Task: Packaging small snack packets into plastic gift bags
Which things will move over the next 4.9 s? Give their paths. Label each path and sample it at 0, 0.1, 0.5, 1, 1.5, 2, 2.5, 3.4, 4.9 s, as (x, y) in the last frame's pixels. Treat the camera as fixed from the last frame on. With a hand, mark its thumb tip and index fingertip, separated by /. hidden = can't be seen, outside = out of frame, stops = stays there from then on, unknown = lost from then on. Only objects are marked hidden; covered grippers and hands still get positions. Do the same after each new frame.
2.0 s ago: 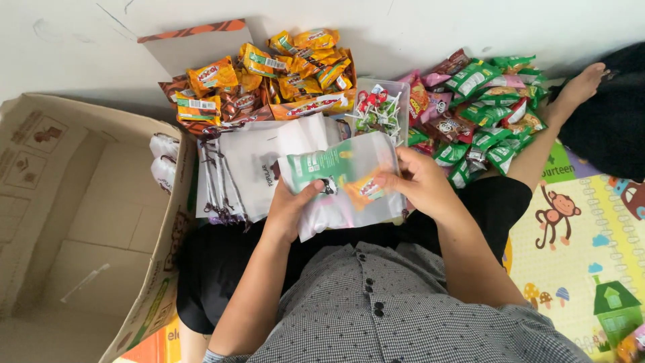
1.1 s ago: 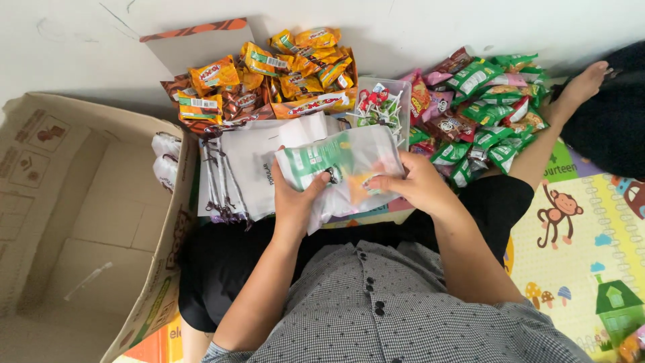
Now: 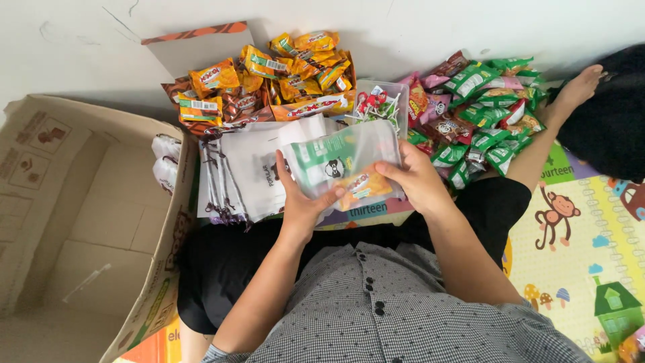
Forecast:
frosted drawstring gift bag with bear print: (345, 164) (345, 163) (347, 163) (347, 164) (349, 164) (351, 165) (351, 148) (365, 157) (339, 178)
orange snack packet: (362, 188) (363, 186) (366, 185) (363, 189) (354, 189) (342, 194) (350, 181) hidden hidden
left hand: (343, 190)/(275, 151) (340, 188)/(270, 152) (345, 205)/(284, 152) (356, 213)/(295, 143) (351, 203)/(282, 143) (336, 188)/(286, 148) (352, 191)/(323, 163) (336, 182)/(332, 170) (327, 195)/(318, 169)
right hand: (368, 167)/(376, 149) (368, 173)/(378, 156) (368, 172)/(379, 151) (369, 180)/(377, 158) (372, 185)/(381, 156) (372, 183)/(381, 150) (420, 146)/(443, 125) (408, 164)/(369, 154) (397, 156)/(396, 153)

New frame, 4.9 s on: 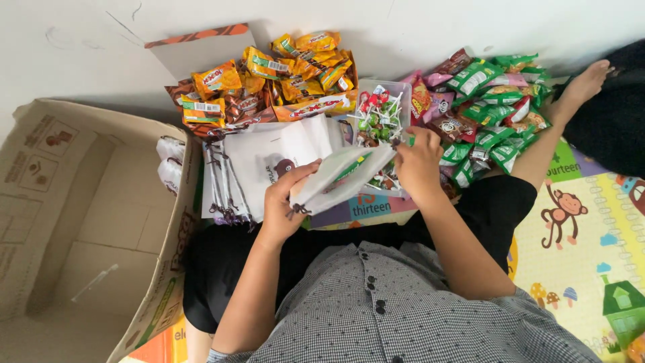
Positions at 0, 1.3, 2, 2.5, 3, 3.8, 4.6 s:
frosted drawstring gift bag with bear print: (341, 177) (339, 172) (346, 189) (354, 184) (349, 154) (355, 164) (358, 165)
green lollipop: (409, 141) (414, 131) (366, 162) (331, 186) hidden hidden hidden
left hand: (329, 194)/(319, 169) (311, 193)/(313, 161) (329, 200)/(335, 172) (343, 211)/(334, 181) (354, 202)/(338, 175) (318, 155)/(318, 151) (273, 154)/(281, 149)
right hand: (399, 155)/(398, 151) (413, 140)/(415, 137) (364, 177)/(375, 194) (383, 193)/(390, 181) (365, 192)/(373, 151) (373, 153)/(376, 143) (457, 114)/(439, 122)

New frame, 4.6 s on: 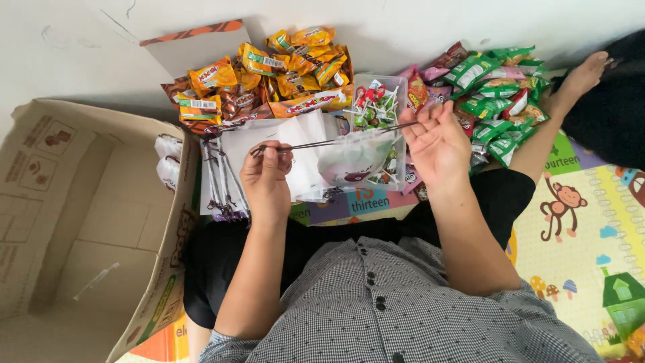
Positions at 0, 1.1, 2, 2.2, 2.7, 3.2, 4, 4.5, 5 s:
frosted drawstring gift bag with bear print: (354, 158) (359, 159) (368, 175) (354, 148) (348, 159) (346, 166) (340, 174) (342, 181) (342, 183)
left hand: (269, 149)/(276, 144) (361, 197)/(348, 161) (368, 212)/(356, 171) (357, 175)/(341, 154) (327, 160)/(324, 160) (320, 154)/(317, 156) (335, 151)/(321, 144) (349, 152)/(337, 151) (339, 149)/(344, 137)
right hand: (452, 106)/(434, 115) (372, 130)/(381, 121) (387, 127)/(392, 108) (375, 162)/(392, 115) (348, 186)/(363, 162) (349, 193)/(359, 166) (345, 200)/(354, 173) (347, 205)/(354, 176) (349, 209)/(354, 181)

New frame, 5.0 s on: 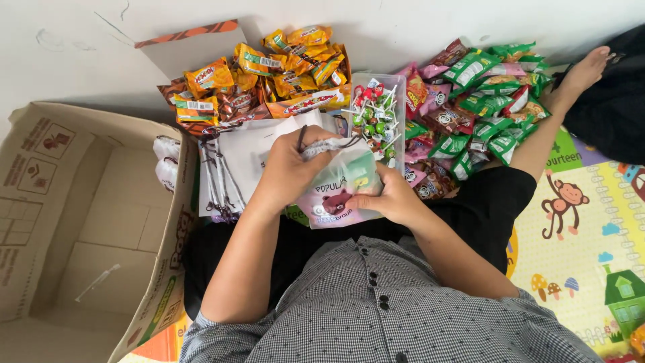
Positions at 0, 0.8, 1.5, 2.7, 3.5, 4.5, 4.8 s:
frosted drawstring gift bag with bear print: (340, 184) (349, 162) (351, 164) (349, 157) (348, 171) (359, 189) (361, 194)
left hand: (337, 149)/(341, 137) (332, 164)/(326, 148) (326, 157)/(324, 150) (359, 193)/(336, 154) (350, 206)/(331, 165) (354, 226)/(339, 189) (352, 234)/(342, 194)
right hand: (347, 210)/(352, 181) (348, 191)/(358, 164) (348, 190)/(358, 166) (352, 178)/(360, 158) (375, 150)/(375, 146) (360, 147)/(366, 150) (403, 110)/(391, 128)

